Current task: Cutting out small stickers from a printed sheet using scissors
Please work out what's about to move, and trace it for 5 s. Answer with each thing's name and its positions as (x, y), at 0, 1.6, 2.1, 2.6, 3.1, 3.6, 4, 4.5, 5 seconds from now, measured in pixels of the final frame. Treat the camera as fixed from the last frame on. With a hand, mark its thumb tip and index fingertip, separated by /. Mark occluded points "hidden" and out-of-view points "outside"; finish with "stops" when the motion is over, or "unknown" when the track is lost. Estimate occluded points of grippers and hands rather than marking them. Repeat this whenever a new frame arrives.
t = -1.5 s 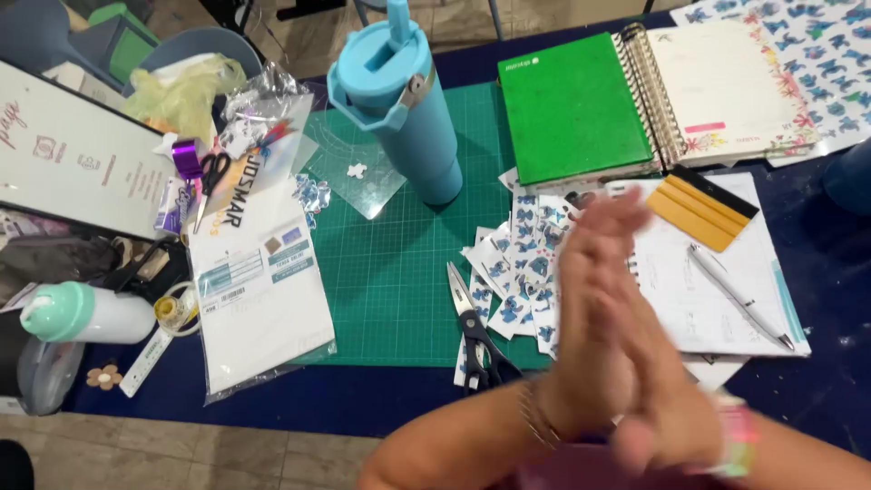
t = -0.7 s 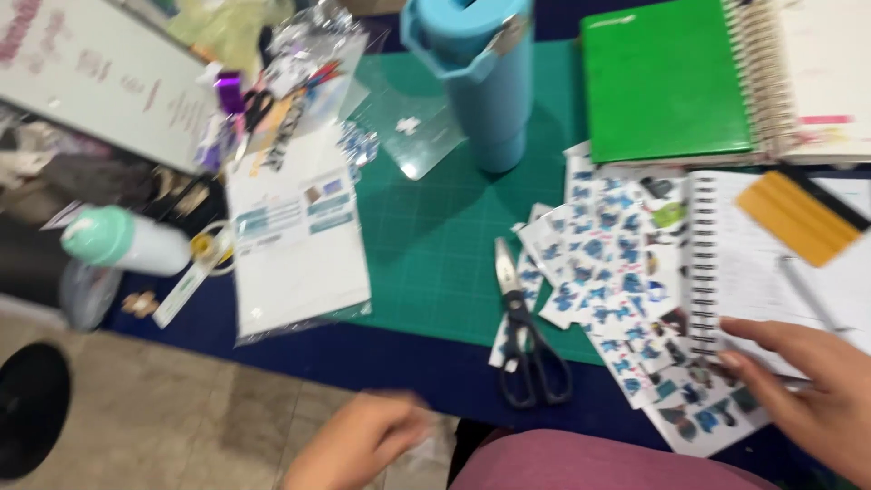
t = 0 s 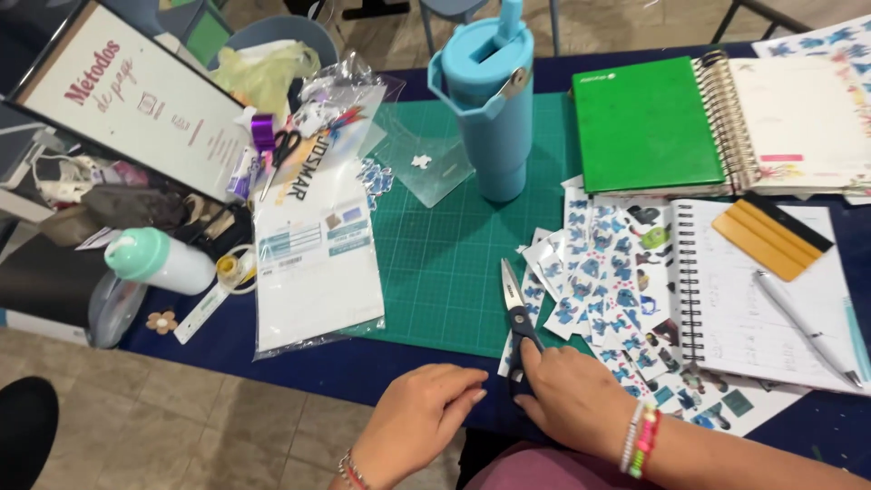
large black-handled scissors: (520, 321) hidden hidden (719, 418) (707, 432) (732, 411) (709, 431) (722, 453) (748, 442)
short strip of blue cartoon stickers: (572, 305) (613, 333) (616, 365) (607, 396) (621, 399) (590, 353) (608, 366) (649, 406) (652, 397)
left hand: (481, 393)/(486, 377) (642, 326)/(652, 272) (644, 367)/(662, 299) (644, 381)/(665, 318) (661, 390)/(692, 329) (628, 327)/(638, 287) (623, 353)/(629, 318) (657, 412)/(690, 371) (667, 397)/(698, 352)

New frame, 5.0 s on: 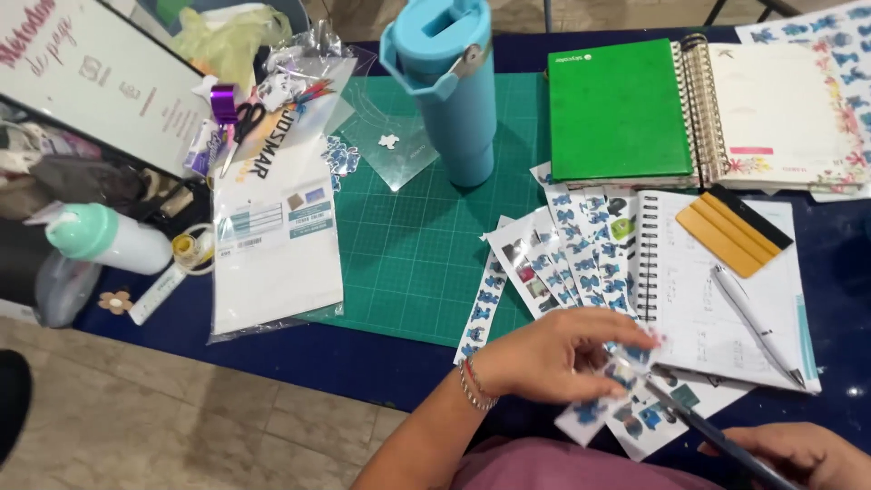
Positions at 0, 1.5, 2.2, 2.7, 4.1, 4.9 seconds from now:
large black-handled scissors: (705, 429) (695, 420) (723, 382) (641, 272) (624, 275) (615, 273)
short strip of blue cartoon stickers: (608, 388) (630, 369) hidden hidden hidden hidden
small blue cartoon sticker: hidden hidden (588, 291) (586, 208) (571, 223) (574, 233)
left hand: (623, 389)/(656, 344) (629, 388)/(659, 348) (600, 309)/(612, 281) (573, 204)/(555, 203) (567, 223)/(552, 222) (574, 232)/(563, 225)
right hand: (746, 478)/(707, 444) outside/(686, 450) (771, 437)/(704, 420) (640, 282)/(610, 287) (618, 339)/(609, 311) (609, 338)/(594, 302)

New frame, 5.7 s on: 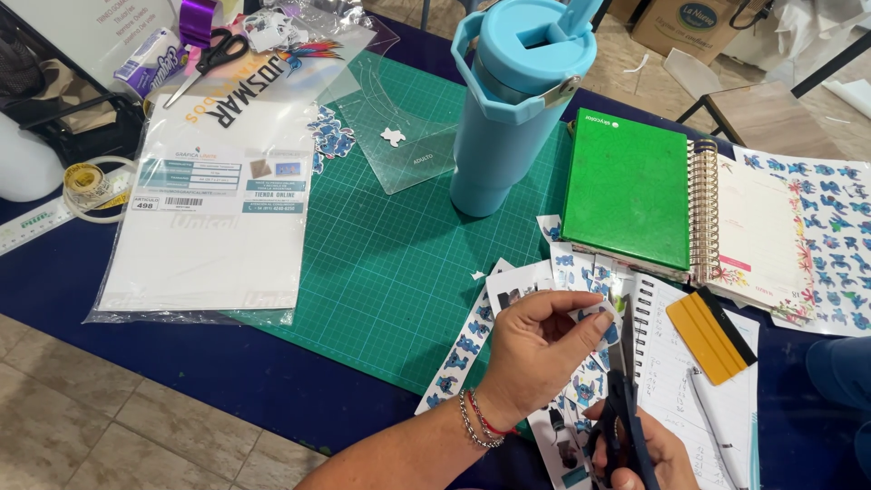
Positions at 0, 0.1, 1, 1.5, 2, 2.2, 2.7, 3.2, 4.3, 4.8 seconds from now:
small blue cartoon sticker: (603, 324) (604, 324) (606, 318) (609, 324) (613, 328) (620, 335) (622, 336) (617, 331) (617, 324) (603, 319)
left hand: (607, 322)/(602, 302) (609, 326)/(604, 302) (597, 317)/(586, 299) (603, 323)/(591, 300) (609, 330)/(602, 304) (614, 337)/(609, 312) (616, 342)/(602, 314) (611, 335)/(602, 309) (604, 327)/(594, 301) (591, 313)/(571, 282)
right hand: (615, 464)/(585, 414) (615, 462)/(586, 414) (616, 457)/(589, 415) (621, 464)/(586, 414) (626, 462)/(588, 417) (634, 467)/(589, 408) (627, 459)/(593, 411) (620, 460)/(594, 412) (632, 468)/(597, 416) (625, 473)/(590, 426)

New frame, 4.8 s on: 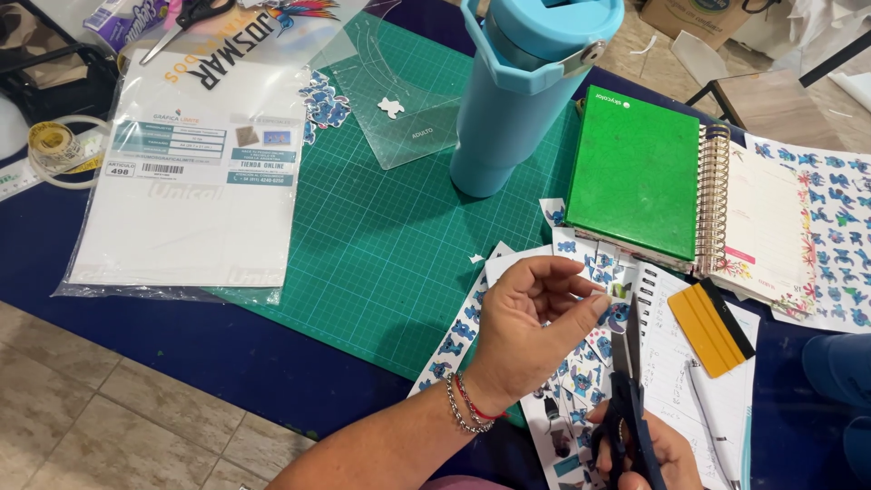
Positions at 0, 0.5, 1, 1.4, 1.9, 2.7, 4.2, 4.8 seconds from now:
small blue cartoon sticker: (615, 313) (611, 320) (616, 329) (627, 326) (628, 326) (623, 344) (631, 359) (638, 352)
left hand: (603, 307)/(583, 273) (605, 313)/(583, 273) (614, 323)/(590, 277) (621, 330)/(604, 292) (625, 338)/(607, 308) (618, 329)/(605, 292) (623, 346)/(620, 329) (634, 364)/(621, 331)
right hand: (626, 470)/(588, 419) (631, 473)/(580, 416) (639, 475)/(584, 414) (644, 482)/(593, 416) (638, 472)/(598, 412) (632, 479)/(591, 413) (633, 475)/(593, 407) (625, 474)/(597, 408)

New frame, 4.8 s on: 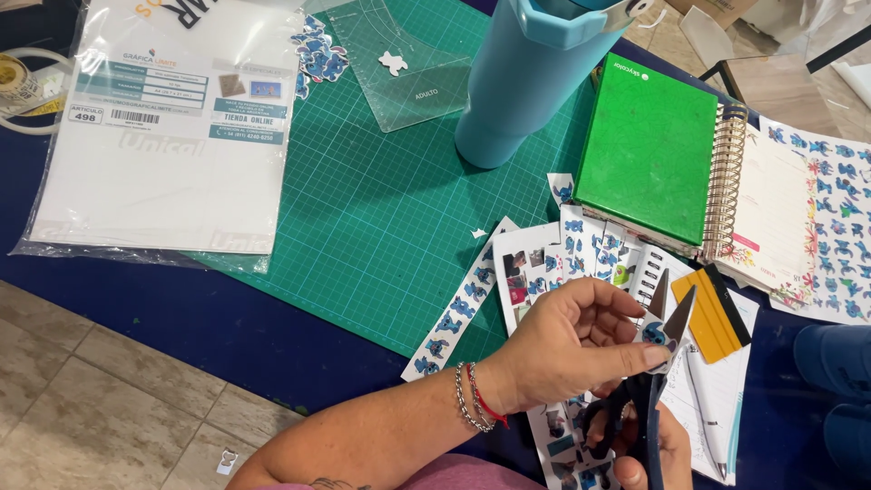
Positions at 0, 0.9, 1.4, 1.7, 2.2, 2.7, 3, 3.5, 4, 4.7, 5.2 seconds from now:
small blue cartoon sticker: (656, 340) (643, 325) (636, 312) (632, 306) (629, 294) (644, 309) (644, 312) (650, 310) (640, 307) (646, 321) (653, 325)
left hand: (653, 354)/(637, 317) (636, 319)/(636, 308) (629, 307)/(617, 275) (642, 325)/(618, 264) (631, 310)/(613, 269) (641, 325)/(631, 297) (638, 326)/(632, 298) (643, 328)/(632, 299) (635, 314)/(638, 286) (641, 328)/(641, 302) (645, 337)/(634, 315)
right hand: (630, 461)/(598, 392) (635, 462)/(600, 397) (631, 459)/(597, 399) (633, 463)/(598, 400) (623, 461)/(597, 404) (642, 470)/(595, 400) (642, 474)/(598, 406) (645, 470)/(601, 407) (634, 474)/(594, 414) (645, 472)/(599, 405) (638, 463)/(602, 402)

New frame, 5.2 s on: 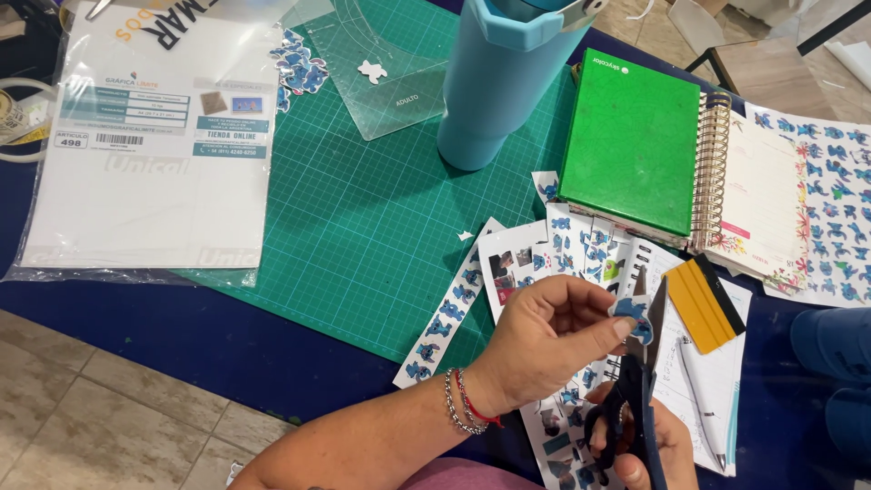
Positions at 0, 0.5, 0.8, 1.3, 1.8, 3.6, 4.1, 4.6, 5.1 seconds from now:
large black-handled scissors: (637, 373) (641, 372) (641, 373) (634, 370) (639, 371) (632, 365) (670, 358) (703, 352) (741, 356)
small blue cartoon sticker: (631, 317) (636, 327) (633, 322) (624, 310) (627, 320) (618, 306) hidden hidden hidden
left hand: (624, 329)/(613, 308) (631, 340)/(613, 322) (624, 329)/(617, 310) (614, 311)/(611, 292) (618, 319)/(620, 303) (607, 298)/(613, 291) (354, 123)/(358, 114) (456, 182)/(466, 167) (544, 281)/(562, 295)

